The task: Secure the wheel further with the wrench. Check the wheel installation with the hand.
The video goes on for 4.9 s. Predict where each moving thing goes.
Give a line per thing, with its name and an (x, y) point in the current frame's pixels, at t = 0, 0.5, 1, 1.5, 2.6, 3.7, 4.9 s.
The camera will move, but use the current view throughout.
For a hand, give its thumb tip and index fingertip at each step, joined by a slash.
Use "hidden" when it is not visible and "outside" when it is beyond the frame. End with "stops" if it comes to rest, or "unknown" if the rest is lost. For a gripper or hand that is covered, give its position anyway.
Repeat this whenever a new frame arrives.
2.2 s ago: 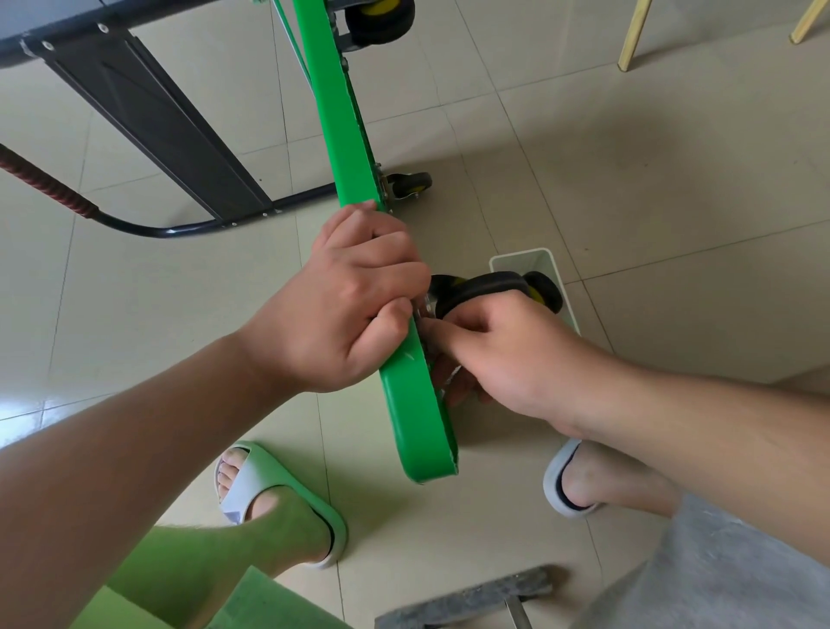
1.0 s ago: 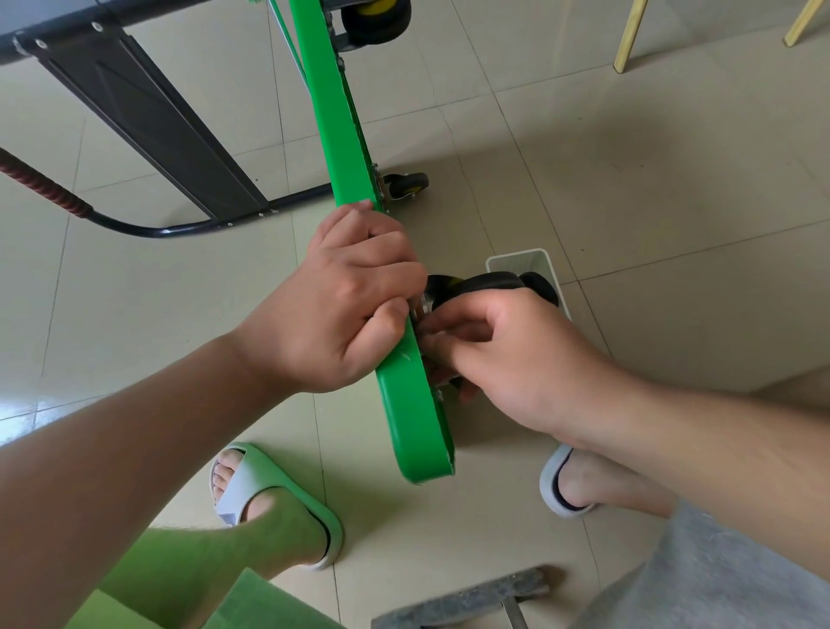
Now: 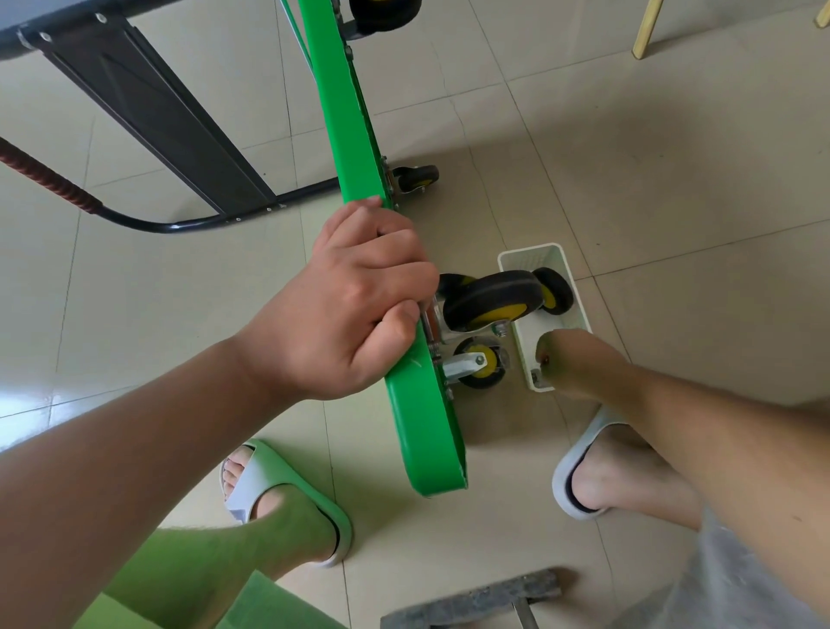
black and yellow caster wheel: (482, 301) (484, 303) (486, 304) (485, 300) (488, 301) (576, 350) (560, 353)
left hand: (412, 288)/(408, 306) (405, 287)/(404, 303) (405, 284)/(402, 302) (413, 286)/(408, 303) (407, 295)/(428, 298) (408, 294)/(384, 199) (404, 290)/(383, 204)
right hand: (553, 368)/(547, 361) (551, 379)/(556, 375) (557, 387)/(552, 381) (546, 313)/(545, 318) (508, 318)/(489, 290) (560, 335)/(577, 339) (544, 300)/(584, 307)

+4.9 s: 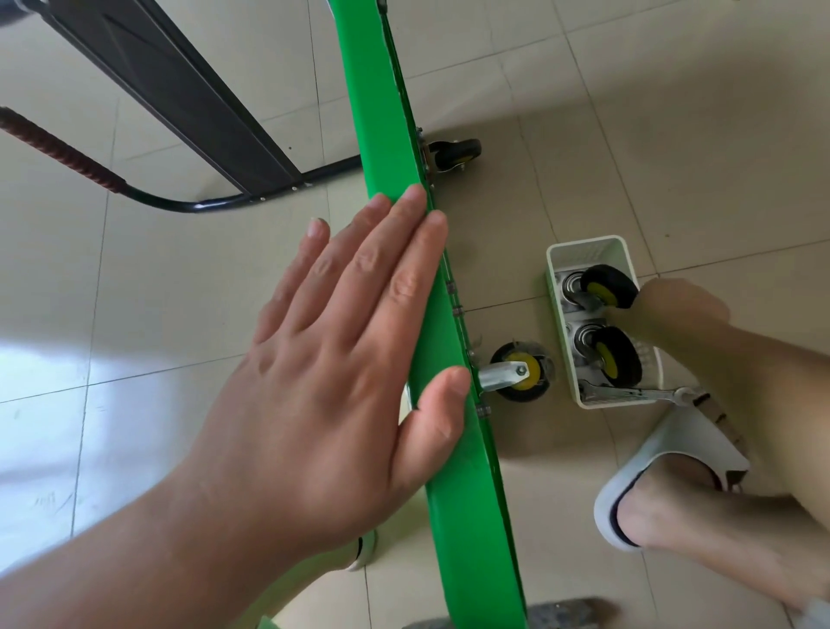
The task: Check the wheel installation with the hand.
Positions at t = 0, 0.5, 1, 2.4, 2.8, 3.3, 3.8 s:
black and yellow caster wheel: (600, 288) (581, 285) (573, 286) (538, 354) (524, 350) (520, 360) (537, 359)
left hand: (449, 353)/(423, 225) (446, 356)/(417, 221) (477, 330)/(436, 221) (458, 361)/(422, 223) (462, 354)/(424, 223) (461, 359)/(431, 235) (492, 378)/(460, 374)
right hand: (601, 309)/(652, 320) (580, 297)/(604, 276) (591, 293)/(595, 287) (575, 356)/(534, 296) (556, 356)/(497, 287) (535, 380)/(476, 301) (523, 383)/(484, 321)

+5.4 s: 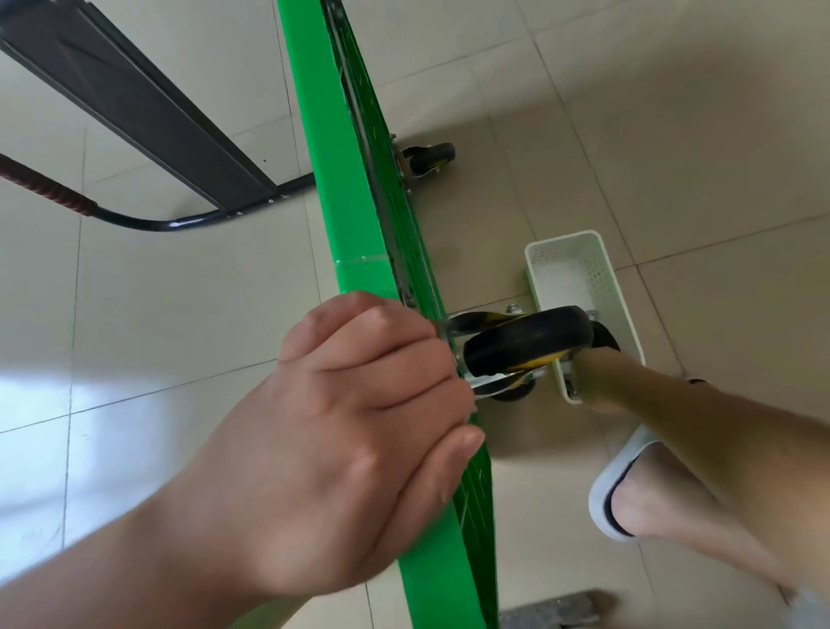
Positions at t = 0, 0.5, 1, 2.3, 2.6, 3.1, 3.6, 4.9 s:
black and yellow caster wheel: (516, 344) (514, 343) (512, 343) (521, 369) (516, 367) (507, 339) stops
small metal nut: hidden hidden hidden (566, 249) (509, 245) (440, 292) (435, 314) (432, 316)
right hand: (587, 390)/(590, 387) (571, 400)/(566, 390) (566, 398)/(568, 392) (558, 266)/(561, 245) (500, 247)/(489, 244) (439, 300)/(434, 288) (444, 314)/(434, 303) (437, 322)/(434, 318)

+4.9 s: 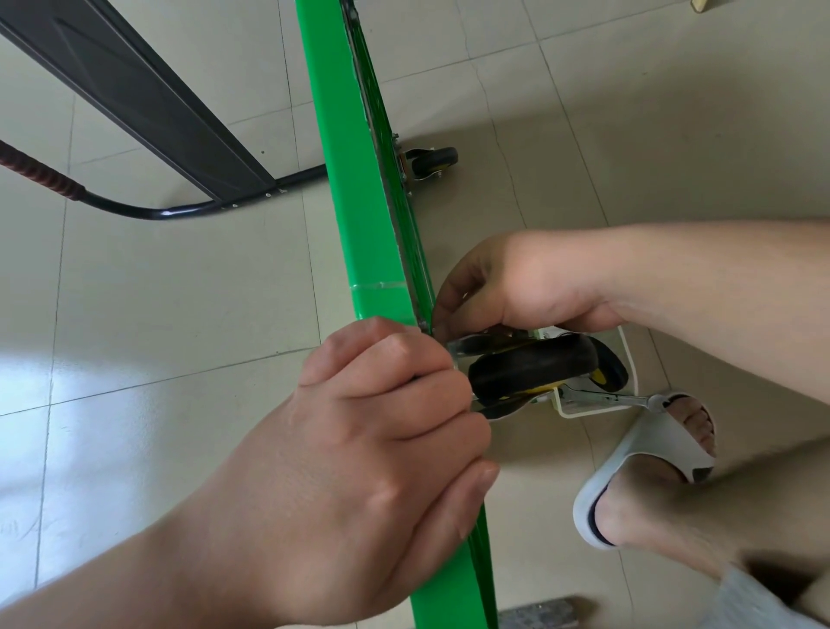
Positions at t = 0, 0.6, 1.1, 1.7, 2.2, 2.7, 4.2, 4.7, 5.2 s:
black and yellow caster wheel: (524, 368) (524, 366) (523, 366) (523, 367) (524, 368) (526, 371) (530, 388) (533, 395) (536, 402)
silver wrench: (610, 399) (610, 399) (610, 399) (610, 399) (610, 399) (610, 399) (610, 399) (609, 416) (609, 441)
right hand: (442, 340)/(439, 335) (430, 329)/(434, 326) (425, 324)/(442, 341) (430, 329)/(439, 340) (440, 342)/(448, 352) (445, 342)/(448, 356) (594, 414)/(593, 397) unknown

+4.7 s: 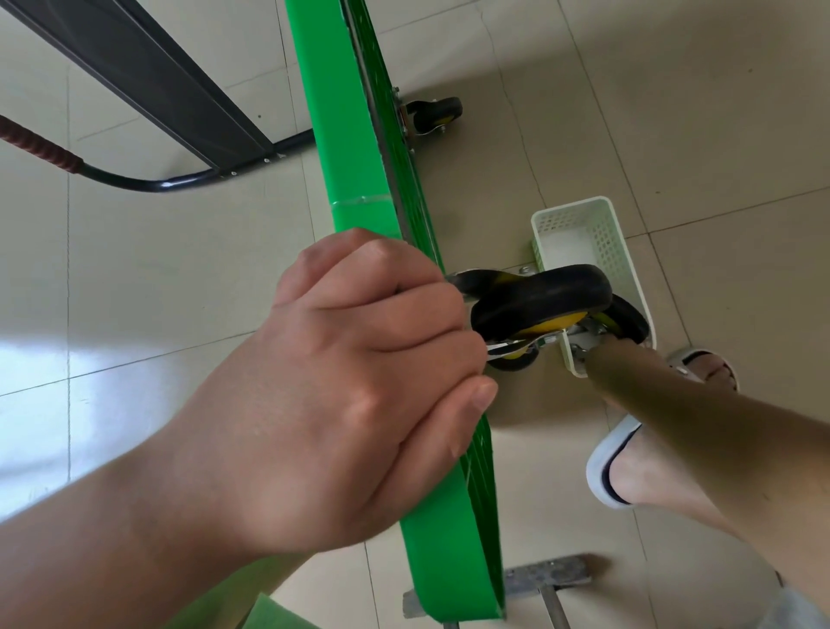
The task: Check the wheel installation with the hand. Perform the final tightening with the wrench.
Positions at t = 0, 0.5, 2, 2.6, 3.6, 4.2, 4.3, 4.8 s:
black and yellow caster wheel: (535, 312) (538, 319) (526, 297) stops
silver wrench: (643, 370) hidden (454, 107) (436, 145) (419, 219) (428, 119) (425, 124) (413, 164)

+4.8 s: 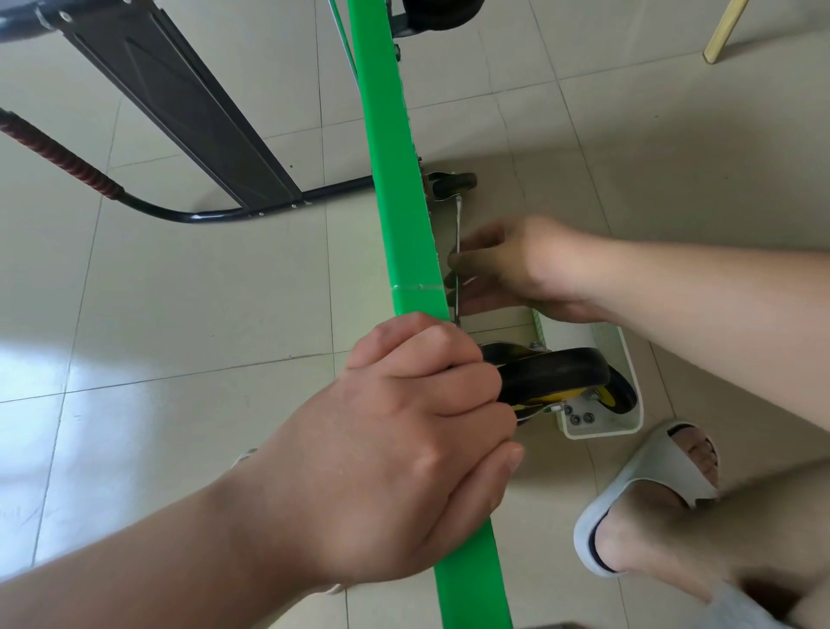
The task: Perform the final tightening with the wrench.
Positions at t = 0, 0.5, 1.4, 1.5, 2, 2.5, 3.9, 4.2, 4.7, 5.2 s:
silver wrench: (458, 259) (490, 274) (449, 250) (455, 262) (489, 262) (462, 240) (456, 241) (449, 237) (477, 304) (461, 226)
right hand: (453, 263)/(450, 266) (491, 263)/(486, 270) (439, 256)/(439, 240) (448, 270)/(446, 279) (487, 248)/(486, 257) (462, 282)/(450, 258) (453, 282)/(444, 260) (441, 255)/(437, 238) (476, 299)/(466, 311) (460, 267)/(451, 241)

